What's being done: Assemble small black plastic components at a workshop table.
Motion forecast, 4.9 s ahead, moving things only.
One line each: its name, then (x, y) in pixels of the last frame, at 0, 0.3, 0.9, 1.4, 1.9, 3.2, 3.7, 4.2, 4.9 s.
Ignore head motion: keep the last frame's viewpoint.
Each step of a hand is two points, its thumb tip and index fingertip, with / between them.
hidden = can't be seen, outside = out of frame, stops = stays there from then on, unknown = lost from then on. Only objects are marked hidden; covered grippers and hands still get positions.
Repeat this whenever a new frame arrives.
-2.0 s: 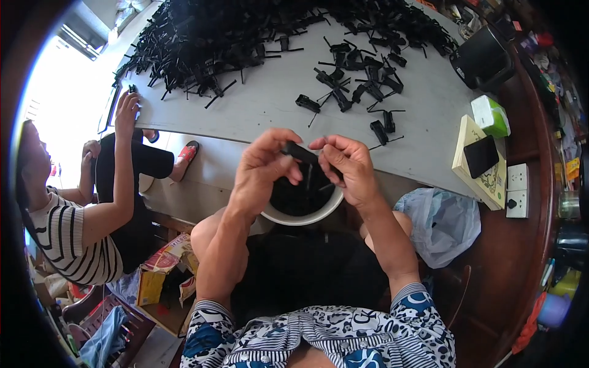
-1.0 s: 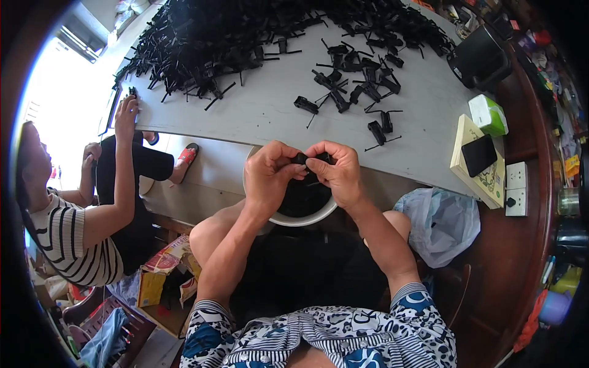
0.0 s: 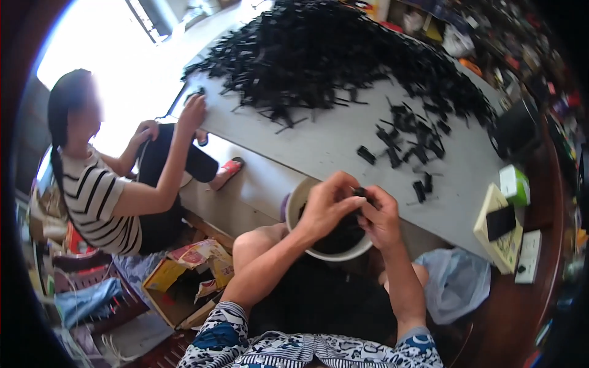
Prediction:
small black plastic component: (360, 193) (367, 194) (366, 207) (355, 202) hidden hidden hidden hidden hidden
left hand: (356, 200)/(355, 188) (358, 219)/(363, 194) (358, 200)/(353, 209) (350, 192)/(346, 202) (367, 227)/(369, 207) (352, 210)/(353, 205) (350, 208)/(348, 203) (354, 207)/(353, 202) (358, 203)/(355, 196)
right hand: (361, 200)/(360, 196) (372, 193)/(370, 185) (354, 208)/(361, 206) (352, 204)/(361, 199) (373, 197)/(368, 187) (358, 215)/(365, 209) (360, 198)/(359, 206) (363, 193)/(359, 201) (372, 190)/(360, 196)

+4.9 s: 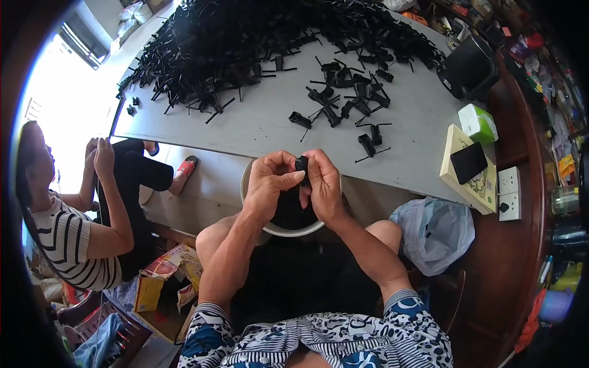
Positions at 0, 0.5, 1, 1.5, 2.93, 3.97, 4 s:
small black plastic component: (366, 144) (366, 144) (366, 144) (352, 151) (318, 171) (300, 173) (299, 173)
small black plastic component: (375, 134) (375, 134) hidden hidden (340, 180) hidden hidden
left hand: (301, 173)/(296, 167) (297, 168)/(296, 178) (297, 180)/(293, 174) (314, 185)/(322, 181) (301, 174)/(308, 169) (298, 178)/(296, 169) (299, 179)/(298, 170)
right hand: (311, 156)/(300, 165) (293, 186)/(304, 178) (348, 144)/(374, 122) (346, 151)/(350, 146) (330, 156)/(325, 159) (302, 165)/(303, 173) (304, 164)/(304, 172)

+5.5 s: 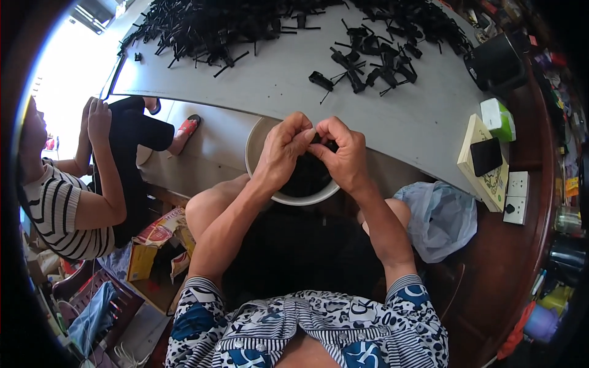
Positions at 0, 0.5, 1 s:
small black plastic component: (331, 146) (331, 153) (331, 161)
left hand: (312, 129)/(305, 139) (299, 141)/(297, 135) (325, 165)/(333, 146)
right hand: (309, 146)/(319, 134) (317, 130)/(324, 116) (357, 114)/(319, 117)

